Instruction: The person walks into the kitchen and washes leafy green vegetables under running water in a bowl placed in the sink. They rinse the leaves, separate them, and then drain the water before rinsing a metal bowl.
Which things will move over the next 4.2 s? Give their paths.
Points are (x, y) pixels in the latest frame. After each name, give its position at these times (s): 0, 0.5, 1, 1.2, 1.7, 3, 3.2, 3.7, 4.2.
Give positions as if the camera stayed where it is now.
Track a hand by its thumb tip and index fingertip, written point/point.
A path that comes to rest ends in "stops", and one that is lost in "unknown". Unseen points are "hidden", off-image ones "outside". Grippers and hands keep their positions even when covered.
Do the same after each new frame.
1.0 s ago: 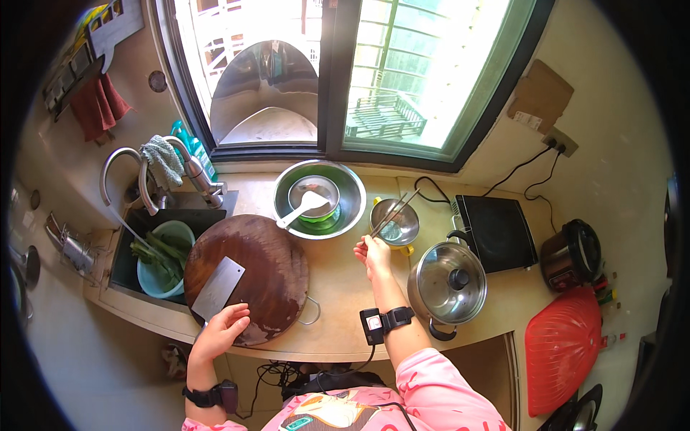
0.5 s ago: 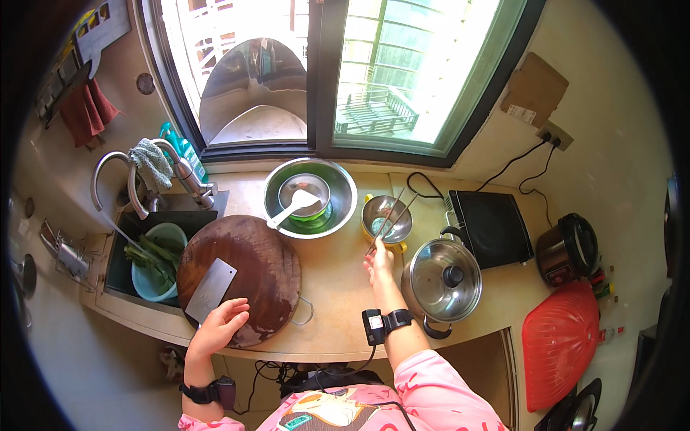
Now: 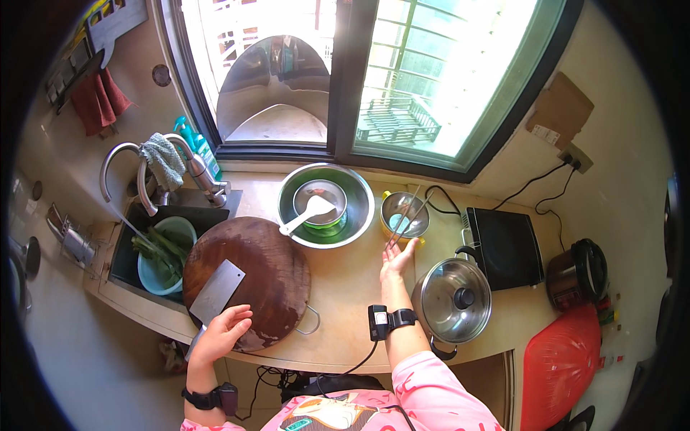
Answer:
large steel mixing bowl: (326, 205) (326, 205) (295, 204) (271, 238) (245, 271) (210, 255) (202, 273) (134, 304) (135, 269)
small green steel-lined bowl: (321, 206) (320, 205) (289, 204) (265, 241) (238, 275) (347, 246) (343, 235) (343, 218) (343, 218)
white rice paddle: (308, 213) (307, 214) (277, 223) (262, 265) (244, 300) (344, 264) (335, 250) (330, 225) (330, 225)
round wooden cutting board: (247, 282) (247, 282) (247, 282) (247, 282) (247, 282) (247, 282) (247, 282) (248, 283) (272, 275)
left hand: (248, 323)/(249, 308) (255, 333)/(255, 317) (223, 304)/(226, 292) (217, 289)/(225, 284) (231, 316)/(229, 300) (197, 308)/(200, 297) (194, 322)/(196, 313) (143, 347)/(141, 336) (138, 298)/(143, 295)
right hand: (419, 239)/(397, 238) (341, 236)/(336, 235) (337, 231)/(333, 235) (330, 244)/(326, 251) (308, 245)/(316, 238) (367, 260)/(368, 257) (358, 250)/(369, 248) (303, 255)/(317, 247) (343, 303)/(342, 303)

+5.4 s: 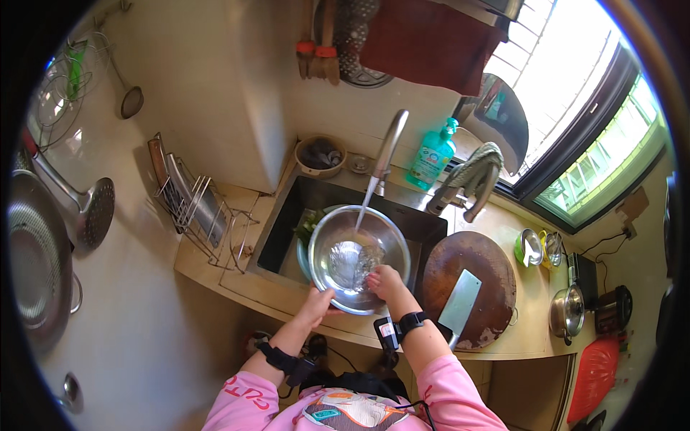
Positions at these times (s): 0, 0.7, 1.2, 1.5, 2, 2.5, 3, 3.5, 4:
large steel mixing bowl: (359, 259) (354, 258) (357, 264) (350, 256) (348, 258) (379, 267) (374, 253) (411, 266) (436, 270)
steel cleaver: (459, 304) (459, 304) (459, 304) (459, 304) (459, 304) (459, 304) (459, 304) (459, 304) (472, 314)
left hand: (333, 292)/(340, 287) (323, 287)/(328, 287) (315, 294)/(318, 293) (316, 289)/(321, 281) (315, 281)/(324, 286) (331, 281)/(350, 296) (332, 279)/(358, 298) (357, 283)/(371, 290) (402, 286)/(408, 292)
right hand: (375, 267)/(371, 269) (366, 254)/(362, 252) (336, 244)/(330, 241) (368, 247)/(362, 240) (391, 235)/(392, 229) (422, 260)/(423, 256) (418, 271)/(421, 267) (446, 335)/(458, 324) (465, 345)/(485, 343)

